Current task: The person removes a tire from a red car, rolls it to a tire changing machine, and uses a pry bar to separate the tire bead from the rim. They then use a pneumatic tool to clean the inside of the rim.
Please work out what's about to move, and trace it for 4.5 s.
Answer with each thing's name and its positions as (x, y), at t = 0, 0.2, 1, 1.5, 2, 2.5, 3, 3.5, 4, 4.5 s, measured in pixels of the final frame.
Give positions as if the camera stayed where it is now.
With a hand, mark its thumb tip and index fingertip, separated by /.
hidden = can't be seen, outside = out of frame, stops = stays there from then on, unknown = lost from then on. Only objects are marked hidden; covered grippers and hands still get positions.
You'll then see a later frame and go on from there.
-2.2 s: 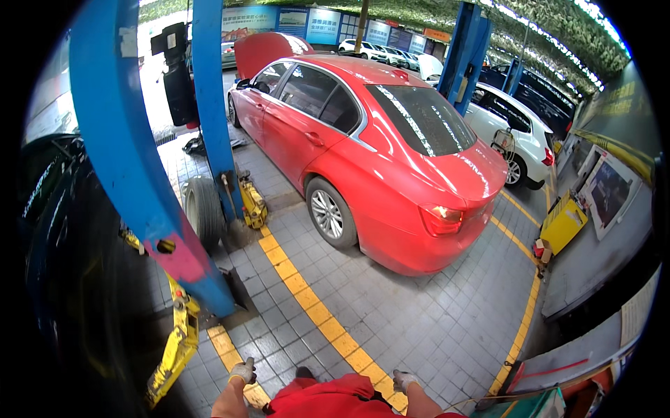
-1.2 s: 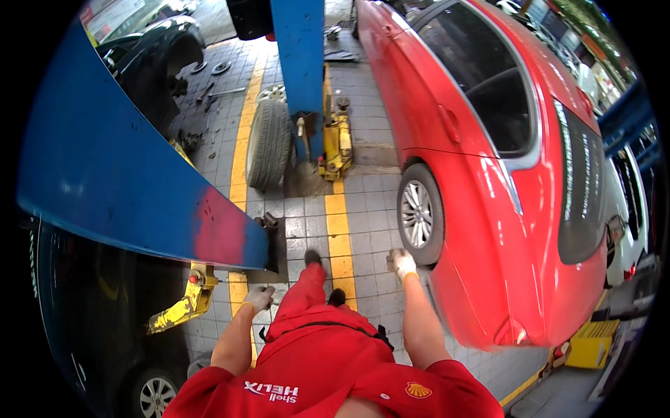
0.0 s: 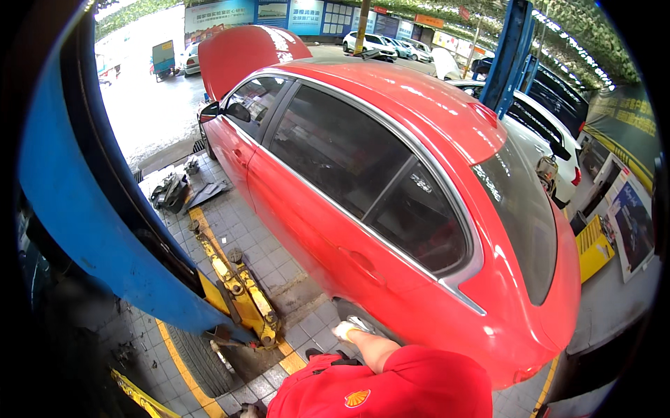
left hand: (251, 401)/(257, 408) (258, 405)/(264, 411) (246, 382)/(254, 389) (234, 402)/(244, 407) (227, 386)/(238, 393) (222, 381)/(230, 387) (216, 376)/(225, 381) (234, 362)/(239, 366) (243, 355)/(247, 357) (244, 356)/(247, 358)
right hand: (332, 330)/(341, 333) (321, 316)/(329, 323) (321, 305)/(329, 309) (236, 299)/(242, 302) (153, 275)/(164, 284) (137, 270)/(144, 273) (143, 280)/(151, 284) (192, 153)/(210, 138) (152, 221)/(154, 220) (318, 326)/(325, 327)

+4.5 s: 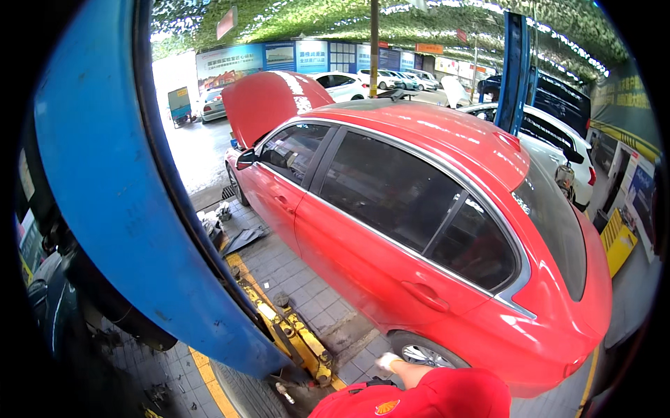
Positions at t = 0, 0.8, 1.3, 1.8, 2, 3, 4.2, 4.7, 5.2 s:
car wheel with worn gray tire: (249, 395) (249, 395) (249, 395) (249, 395) (249, 395) (245, 400) (252, 393) (242, 409) outside
left hand: (304, 401)/(305, 402) (306, 400)/(311, 407) (305, 413)/outside outside outside unknown
right hand: (374, 363)/(380, 363) (401, 347)/(402, 352) (370, 346)/(372, 347) (331, 377)/(335, 378) (322, 395)/(322, 394) (229, 386)/(232, 366) (223, 367)/(227, 347) (229, 405)/(220, 382) outside

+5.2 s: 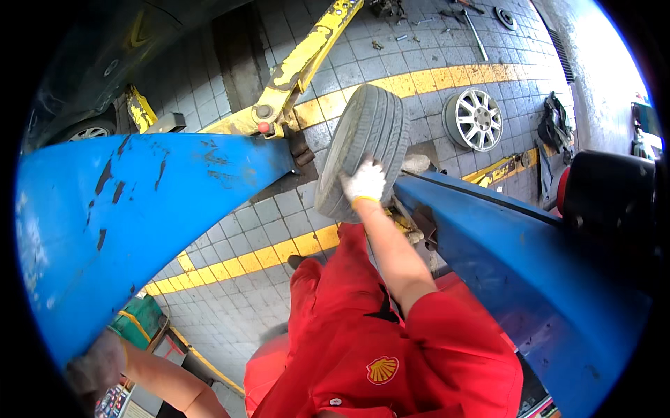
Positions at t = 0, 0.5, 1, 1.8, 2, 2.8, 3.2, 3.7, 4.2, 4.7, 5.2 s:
car wheel with worn gray tire: (363, 153) (342, 173) (325, 208) (309, 236) (299, 240) (250, 254) (231, 258) (186, 268) (166, 247) (141, 248) (119, 248)
right hand: (341, 173)/(371, 153) (332, 196)/(360, 159) (300, 242)/(324, 222) (330, 266)/(338, 227) (303, 265)/(309, 227) (272, 276)/(248, 248) (213, 262)/(196, 240) (185, 281)/(174, 262) (170, 257)/(162, 242) (130, 253)/(129, 243) (117, 259)/(112, 245)

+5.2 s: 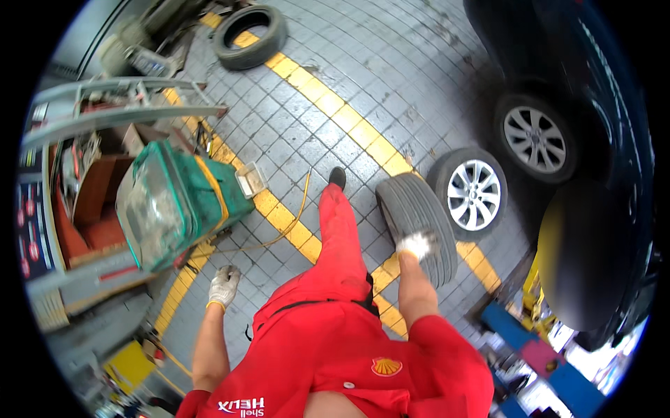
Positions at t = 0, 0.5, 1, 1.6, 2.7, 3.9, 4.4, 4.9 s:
car wheel with worn gray tire: (417, 230) (406, 159) (404, 98) (389, 14) outside outside outside outside
left hand: (237, 272)/(233, 269) (218, 158)/(216, 164) (215, 45)/(213, 53) outside outside outside outside outside
right hand: (400, 233)/(432, 228) (401, 169)/(426, 204) (406, 84)/(410, 104) outside/(389, 11) outside outside outside outside

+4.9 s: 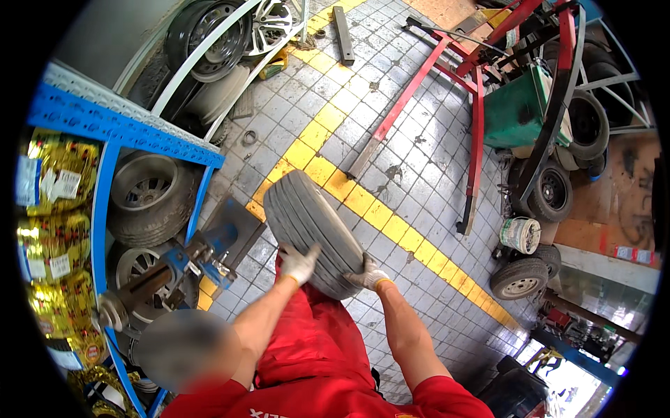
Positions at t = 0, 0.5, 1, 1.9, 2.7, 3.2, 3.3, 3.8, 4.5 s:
car wheel with worn gray tire: (314, 234) (314, 166) (341, 120) (401, 44) (397, 1) outside outside outside outside
left hand: (317, 246)/(279, 241) (298, 204)/(276, 198) (331, 93)/(310, 101) (386, 56)/(358, 49) (393, 2)/outside outside outside outside outside
right hand: (345, 277)/(364, 253) (335, 191)/(365, 193) (330, 151)/(345, 149) (400, 50)/(417, 61) (405, 14)/(425, 24) (408, 0)/(414, 13) (406, 7)/(415, 19) outside outside

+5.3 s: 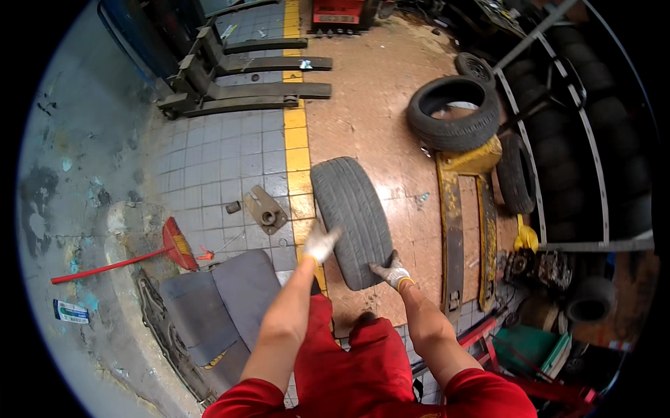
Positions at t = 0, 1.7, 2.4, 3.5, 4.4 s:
car wheel with worn gray tire: (352, 222) (289, 40) (274, 25) outside outside
left hand: (343, 230)/(318, 218) (293, 58)/(272, 66) (278, 48)/(257, 55) outside outside
right hand: (369, 267)/(394, 250) (292, 19)/(310, 28) (277, 10)/(292, 9) outside/(283, 1) outside

